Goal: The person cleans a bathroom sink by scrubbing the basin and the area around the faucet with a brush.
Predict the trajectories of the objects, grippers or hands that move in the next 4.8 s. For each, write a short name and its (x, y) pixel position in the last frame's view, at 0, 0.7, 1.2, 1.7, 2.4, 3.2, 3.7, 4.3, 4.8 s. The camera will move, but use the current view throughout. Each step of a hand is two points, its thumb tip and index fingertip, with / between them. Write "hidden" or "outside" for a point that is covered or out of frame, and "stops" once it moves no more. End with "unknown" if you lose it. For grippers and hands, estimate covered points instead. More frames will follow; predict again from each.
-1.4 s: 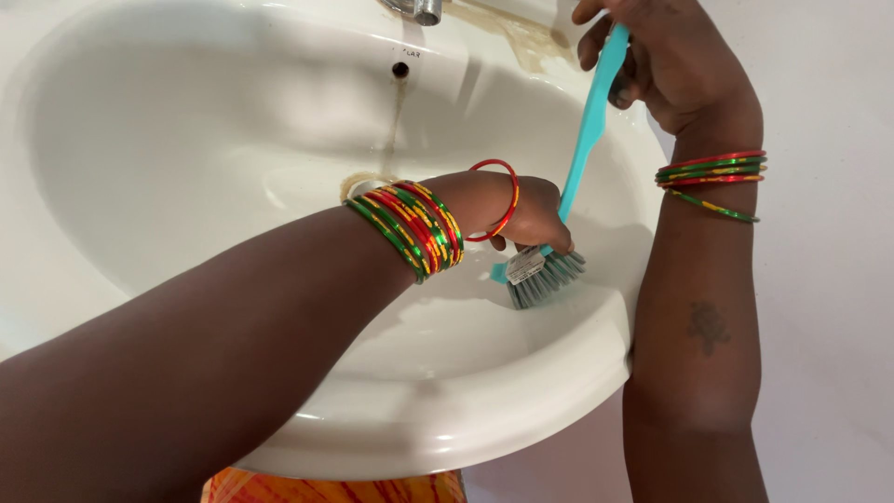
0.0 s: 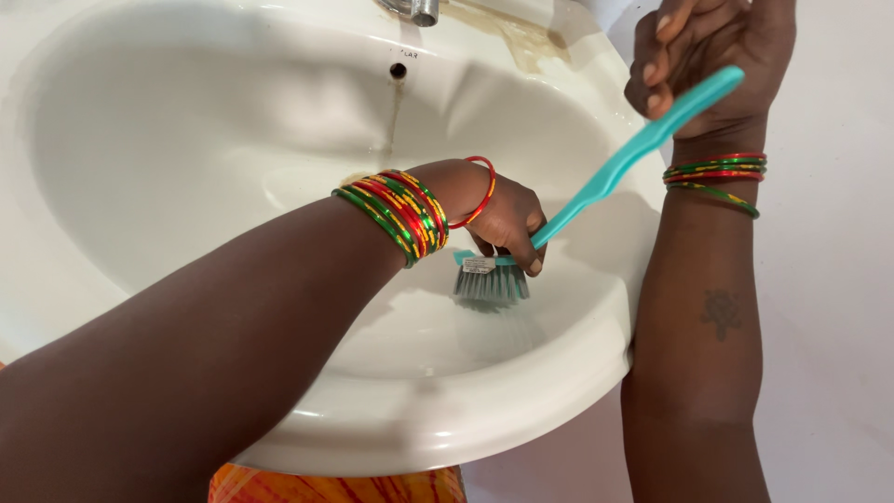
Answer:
turquoise scrub brush: (594, 191) (575, 168) (557, 164) (526, 183) (464, 226) (453, 213) (465, 170) (459, 158) (466, 149)
left hand: (534, 275)/(529, 273) (544, 243)/(526, 241) (552, 240)/(522, 234) (499, 264)/(473, 246) (415, 277)/(410, 241) (397, 250)/(402, 220) (393, 222)/(401, 201) (390, 180)/(401, 167) (411, 170)/(428, 155)
right hand: outside/(668, 36) (557, 136)/(541, 126) (578, 145)/(559, 130) (572, 132)/(561, 111) (544, 195)/(530, 183) (497, 215)/(475, 200) (485, 186)/(462, 162) (477, 173)/(460, 147) (482, 166)/(468, 147)

